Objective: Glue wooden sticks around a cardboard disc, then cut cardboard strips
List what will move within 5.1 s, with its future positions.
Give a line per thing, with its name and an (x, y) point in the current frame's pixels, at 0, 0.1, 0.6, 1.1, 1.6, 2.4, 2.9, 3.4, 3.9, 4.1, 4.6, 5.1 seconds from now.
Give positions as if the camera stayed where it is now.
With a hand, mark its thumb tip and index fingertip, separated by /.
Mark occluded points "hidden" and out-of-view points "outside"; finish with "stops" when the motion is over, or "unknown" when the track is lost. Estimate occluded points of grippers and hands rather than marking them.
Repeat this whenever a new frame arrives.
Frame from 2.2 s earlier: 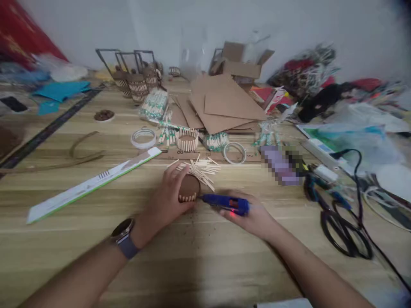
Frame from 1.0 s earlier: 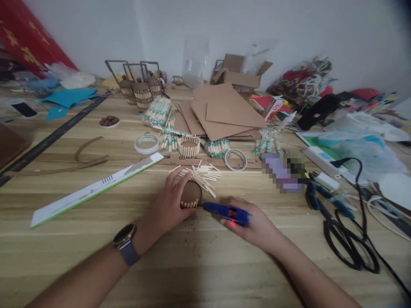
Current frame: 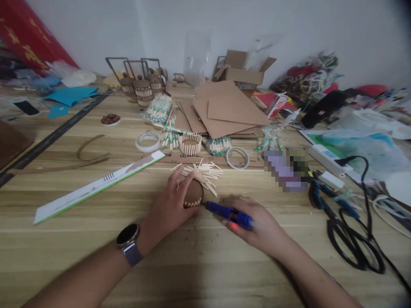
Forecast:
blue hot glue gun: (232, 216) (233, 216) (232, 218) (231, 218) (231, 218) (232, 218) (232, 217) (241, 206) (245, 196) (247, 198) (254, 205) (254, 205)
right hand: (222, 219)/(224, 215) (223, 219)/(225, 217) (222, 221)/(225, 217) (222, 221)/(227, 219) (222, 221)/(228, 220) (224, 220)/(230, 221) (224, 219)/(230, 219) (230, 210)/(229, 206) (240, 203)/(243, 199) (241, 203)/(249, 206) (224, 202)/(230, 200) (204, 204)/(208, 203)

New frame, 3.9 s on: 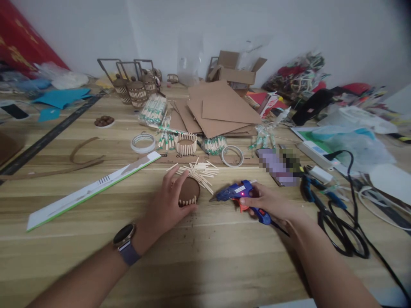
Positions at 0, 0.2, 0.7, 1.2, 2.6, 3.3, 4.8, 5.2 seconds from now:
blue hot glue gun: (240, 192) (242, 194) (249, 201) (249, 201) (249, 201) (240, 195) (227, 205) (226, 206)
right hand: (235, 200)/(238, 196) (237, 199)/(245, 202) (220, 199)/(226, 197) (201, 202)/(205, 202) (201, 203)/(205, 198) (247, 207)/(246, 203) (218, 214)/(216, 212) (217, 214)/(218, 214)

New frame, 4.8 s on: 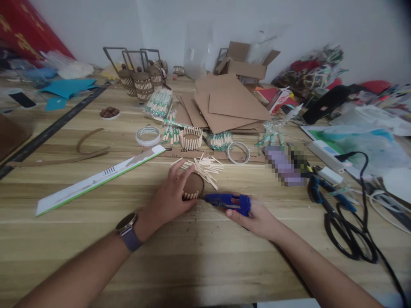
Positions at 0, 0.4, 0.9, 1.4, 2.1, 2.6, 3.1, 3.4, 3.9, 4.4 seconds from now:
blue hot glue gun: (231, 202) (231, 202) (231, 202) (231, 203) (240, 210) (236, 211) (236, 211) (234, 214) stops
right hand: (222, 210)/(220, 208) (222, 210)/(221, 210) (222, 209)/(222, 210) (222, 210)/(221, 209) (244, 220)/(238, 221) (259, 232)/(244, 226) (254, 224)/(252, 220) (240, 185)/(237, 189) (202, 172)/(206, 170) (210, 173)/(206, 172)

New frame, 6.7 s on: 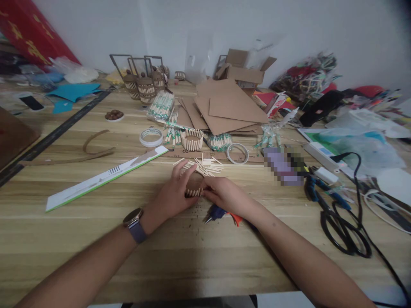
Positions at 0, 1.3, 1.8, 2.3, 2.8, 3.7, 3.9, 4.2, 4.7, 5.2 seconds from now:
blue hot glue gun: (223, 213) (233, 208) (239, 205) (247, 190) (239, 190) (230, 198) stops
right hand: (205, 192)/(203, 194) (235, 197)/(241, 201) (250, 219)/(250, 211) (239, 203)/(240, 202) (230, 202)/(229, 199) (222, 205)/(217, 200) stops

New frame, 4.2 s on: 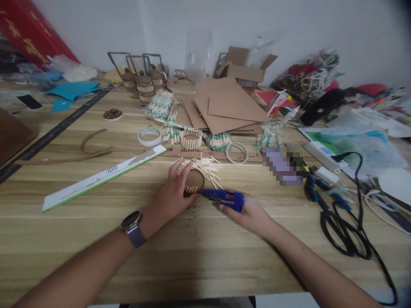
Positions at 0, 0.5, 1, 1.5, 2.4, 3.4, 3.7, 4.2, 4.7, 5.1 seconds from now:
blue hot glue gun: (227, 198) (227, 198) (227, 199) (226, 199) (234, 203) (227, 214) stops
small wooden stick: hidden hidden hidden hidden hidden hidden (216, 175) (202, 187) stops
right hand: (220, 205)/(215, 201) (219, 204)/(215, 201) (219, 205)/(215, 201) (219, 204)/(216, 204) (225, 216)/(226, 215) (221, 183)/(215, 180) (220, 181)/(215, 176) (206, 191)/(200, 192) (202, 190)/(201, 194) (200, 190)/(201, 193)

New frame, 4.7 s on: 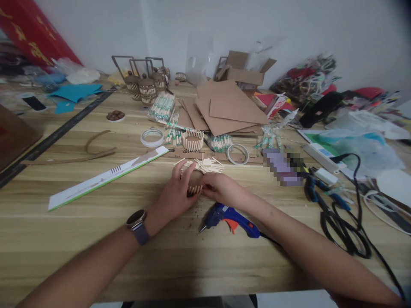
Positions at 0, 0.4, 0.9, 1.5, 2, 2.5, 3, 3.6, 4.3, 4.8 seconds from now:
blue hot glue gun: (229, 215) (229, 215) (229, 215) (231, 215) (249, 190) (235, 199) (232, 199) (231, 199) (238, 194) (228, 212)
right hand: (204, 191)/(203, 194) (202, 190)/(204, 193) (206, 188)/(200, 186) (247, 229)/(243, 222) (239, 201)/(238, 203) (228, 206)/(221, 205) (225, 206)/(219, 203) (224, 205)/(217, 203) (228, 200)/(226, 199) (226, 219)/(241, 222)

